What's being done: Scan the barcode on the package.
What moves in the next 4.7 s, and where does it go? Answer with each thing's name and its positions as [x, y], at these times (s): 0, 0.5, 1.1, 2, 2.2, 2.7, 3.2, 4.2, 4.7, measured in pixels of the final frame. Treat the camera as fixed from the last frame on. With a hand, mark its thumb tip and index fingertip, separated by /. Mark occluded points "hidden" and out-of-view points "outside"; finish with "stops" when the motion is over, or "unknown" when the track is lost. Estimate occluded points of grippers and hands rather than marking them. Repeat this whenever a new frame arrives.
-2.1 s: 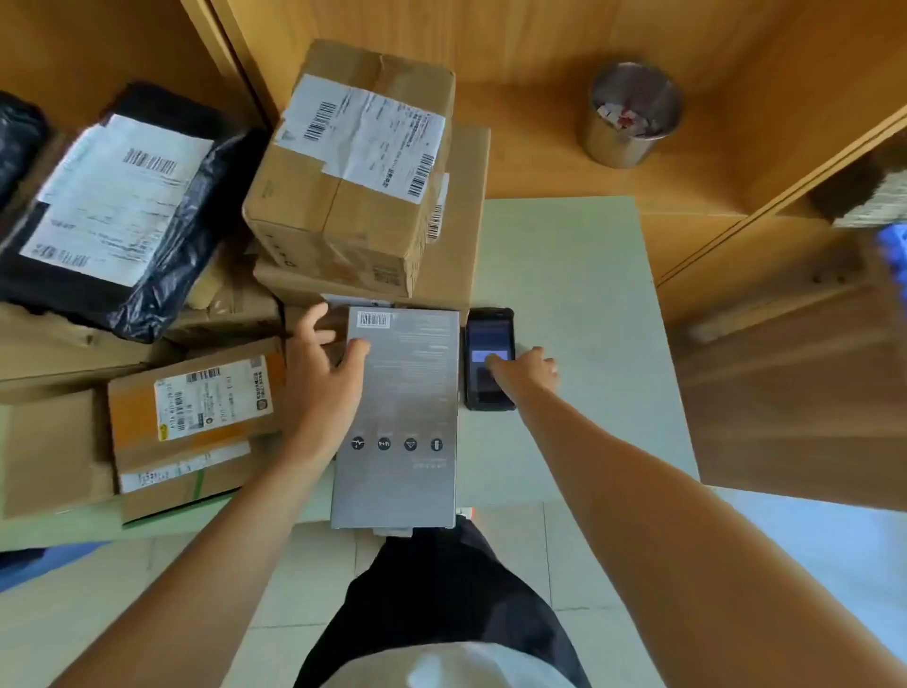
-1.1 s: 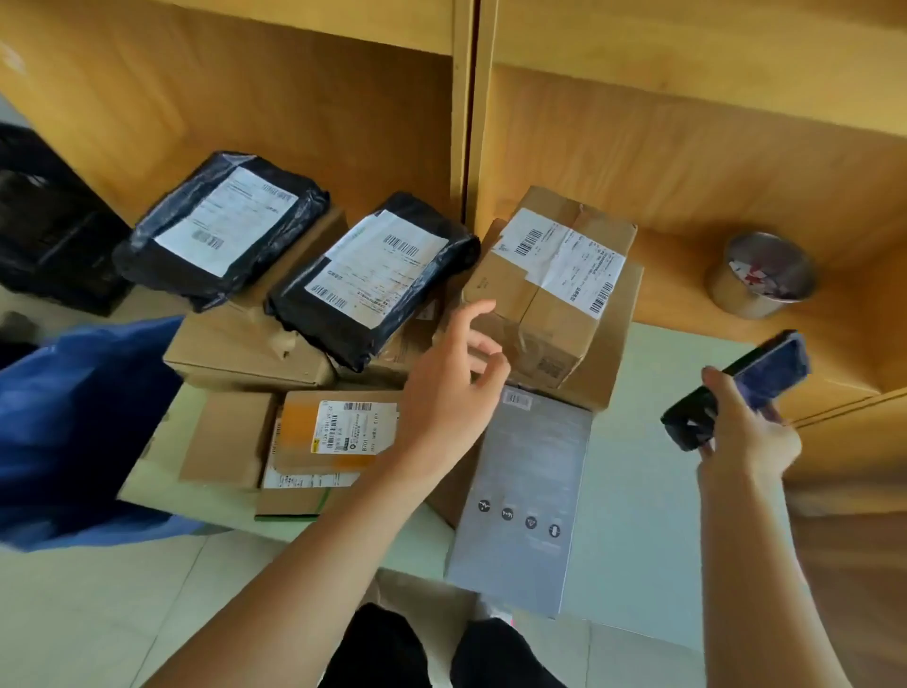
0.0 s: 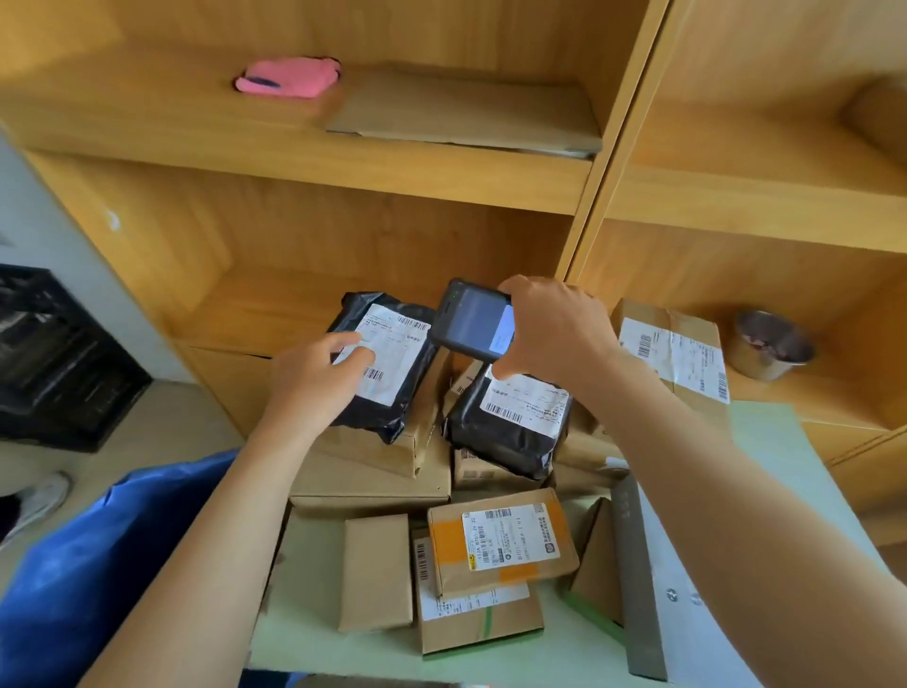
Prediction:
black handheld barcode scanner: [489, 323] [443, 358] [387, 369] [458, 318] [454, 317] [459, 319] [412, 353] [153, 450] [195, 548]
black plastic mailer with white label: [380, 360] [382, 368] [408, 376] [409, 389] [406, 389] [401, 394] [406, 396] [220, 503] [260, 597]
left hand: [363, 345]/[360, 328] [330, 350]/[312, 334] [344, 353]/[343, 359] [396, 368]/[399, 329] [403, 359]/[400, 323] [426, 354]/[440, 327] [349, 346]/[346, 348] [98, 485]/[91, 480] [159, 558]/[147, 561]
right hand: [489, 369]/[505, 296] [452, 397]/[465, 346] [399, 409]/[418, 364] [479, 334]/[489, 312] [479, 347]/[488, 317] [484, 346]/[492, 318] [377, 352]/[410, 365] [112, 468]/[145, 474] [143, 542]/[213, 533]

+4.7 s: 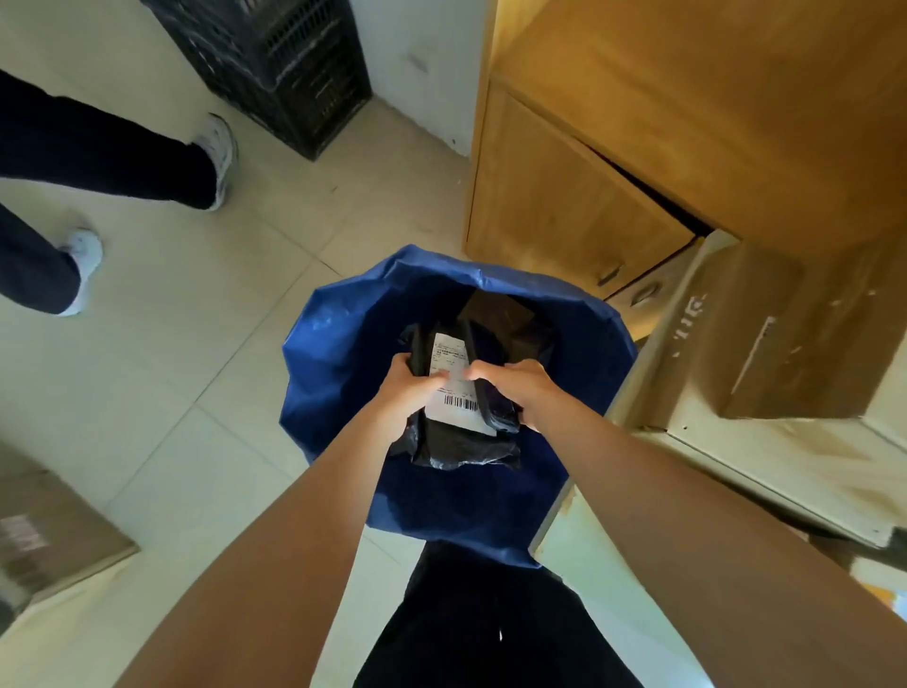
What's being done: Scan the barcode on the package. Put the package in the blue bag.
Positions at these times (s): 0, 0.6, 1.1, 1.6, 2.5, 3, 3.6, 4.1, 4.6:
black handheld barcode scanner: [489, 390] [504, 346] [679, 188] outside outside outside outside [570, 279] [480, 378]
taped cardboard box with white label and red mark: [836, 333] [836, 333] [836, 333] [836, 333] [842, 343] [853, 348] [689, 279] [474, 337] [446, 418]
left hand: [449, 379]/[426, 365] [447, 316]/[415, 280] [734, 46]/outside unknown
right hand: [454, 368]/[493, 369] [481, 365]/[526, 332] [634, 227]/[725, 153] outside outside outside [905, 212]/[876, 246] [521, 284]/[547, 299] [447, 379]/[483, 384]

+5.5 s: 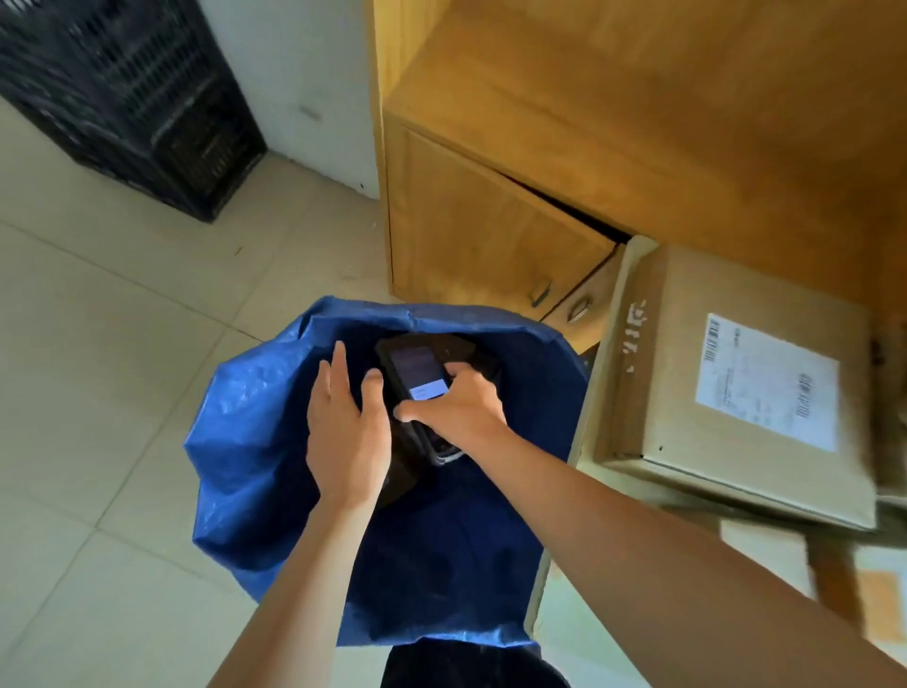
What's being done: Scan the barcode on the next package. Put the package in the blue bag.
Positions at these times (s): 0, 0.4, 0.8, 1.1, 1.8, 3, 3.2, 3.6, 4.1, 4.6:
black handheld barcode scanner: [425, 392] [570, 291] [851, 343] outside outside [841, 330] [702, 290] [484, 390] [453, 453] [443, 459]
wide flat cardboard box with white label: [748, 386] [748, 386] [748, 386] [748, 386] [764, 409] [651, 326] [532, 310] [390, 421] [405, 481] [401, 480]
left hand: [368, 366]/[335, 336] [542, 232]/[486, 179] outside/[785, 175] outside/[840, 242] outside/[804, 287] [600, 292]/[579, 263] [432, 277]/[435, 274] [249, 414]/[274, 424] [320, 460]/[315, 451] [336, 454]/[300, 433]
right hand: [398, 406]/[443, 363] [535, 333]/[587, 290] [806, 405]/[883, 359] outside outside [795, 325]/[815, 324] [658, 293]/[679, 278] [445, 409]/[474, 390] [426, 461]/[465, 441] [417, 456]/[455, 450]

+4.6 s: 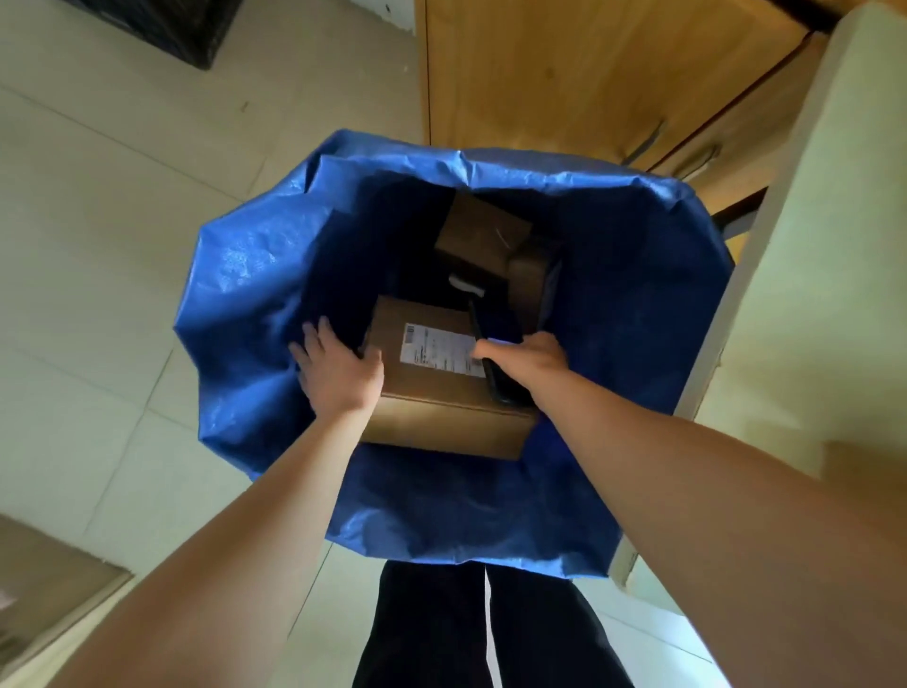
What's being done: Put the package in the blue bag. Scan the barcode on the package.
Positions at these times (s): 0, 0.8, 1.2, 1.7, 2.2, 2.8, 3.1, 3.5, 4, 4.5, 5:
black handheld barcode scanner: [499, 355] [729, 155] outside outside outside outside outside outside outside outside outside
wide flat cardboard box with white label: [446, 376] [490, 382] stops
left hand: [368, 344]/[325, 317] [633, 9]/outside unknown
right hand: [468, 351]/[512, 345] [677, 217]/[759, 126] outside outside outside outside outside outside outside outside outside

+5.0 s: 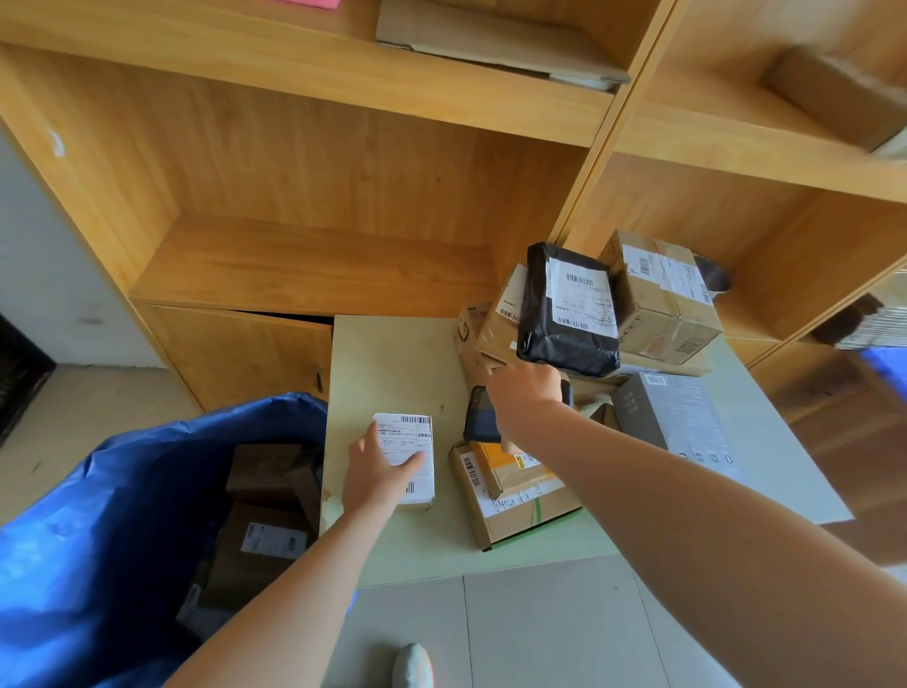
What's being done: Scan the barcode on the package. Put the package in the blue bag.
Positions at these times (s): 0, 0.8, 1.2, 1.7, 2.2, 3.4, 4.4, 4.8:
black handheld barcode scanner: [488, 413] [435, 407] [290, 406] [211, 480] [254, 515] [458, 389] [616, 418] [619, 412]
small narrow cardboard box: [404, 460] [404, 441] [261, 447] [184, 521] [228, 547] hidden hidden hidden
cardboard box with orange tape: [513, 464] [513, 464] [513, 464] [513, 464] [513, 464] [513, 464] [573, 439] [565, 439]
left hand: [414, 447]/[372, 422] [377, 421]/[385, 417] [210, 440]/[220, 428] [145, 519]/[164, 501] [194, 530]/[179, 525] [409, 369]/[395, 349] [549, 494]/[506, 405] [524, 494]/[501, 400]
right hand: [510, 428]/[511, 402] [407, 405]/[428, 419] [249, 412]/[276, 421] [173, 490]/[202, 491] [218, 517]/[253, 519] [441, 403]/[461, 393] [643, 415]/[624, 393] [638, 406]/[623, 387]

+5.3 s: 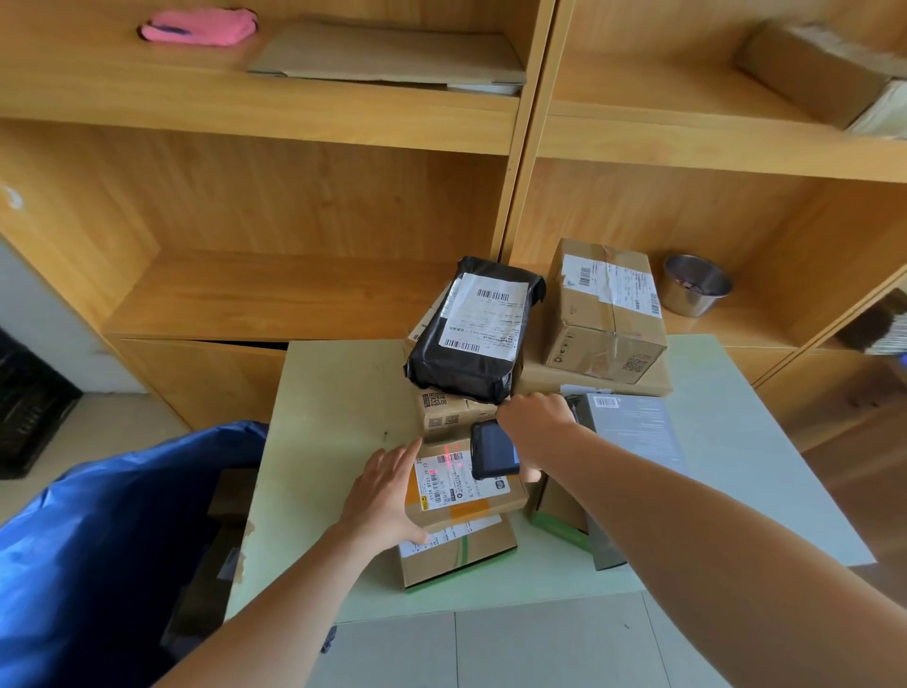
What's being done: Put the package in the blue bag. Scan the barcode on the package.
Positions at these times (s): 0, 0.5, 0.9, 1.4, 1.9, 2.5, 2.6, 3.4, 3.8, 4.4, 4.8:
black handheld barcode scanner: [500, 447] [513, 454] [466, 482] [473, 464] [471, 450] [467, 458] [465, 477] [425, 456] [197, 493] [183, 560] [218, 562]
cardboard box with orange tape: [462, 481] [451, 481] [446, 487] [447, 485] [437, 479] [435, 481] [425, 485] [381, 469] [167, 521] [157, 601] [199, 600]
left hand: [426, 535]/[412, 432] [427, 543]/[403, 440] [422, 538]/[399, 439] [407, 537]/[389, 438] [402, 538]/[371, 436] [405, 522]/[352, 445] [398, 484]/[338, 454] [291, 466]/[304, 466] [7, 550]/[43, 556] [34, 616]/[57, 621] [108, 590]/[105, 596]
right hand: [534, 444]/[518, 417] [537, 487]/[532, 441] [503, 487]/[486, 449] [495, 449]/[483, 427] [501, 426]/[487, 411] [487, 492]/[489, 445] [466, 510]/[481, 466] [398, 473]/[427, 464] [160, 515]/[197, 503] [140, 577]/[205, 550] [182, 573]/[236, 555]

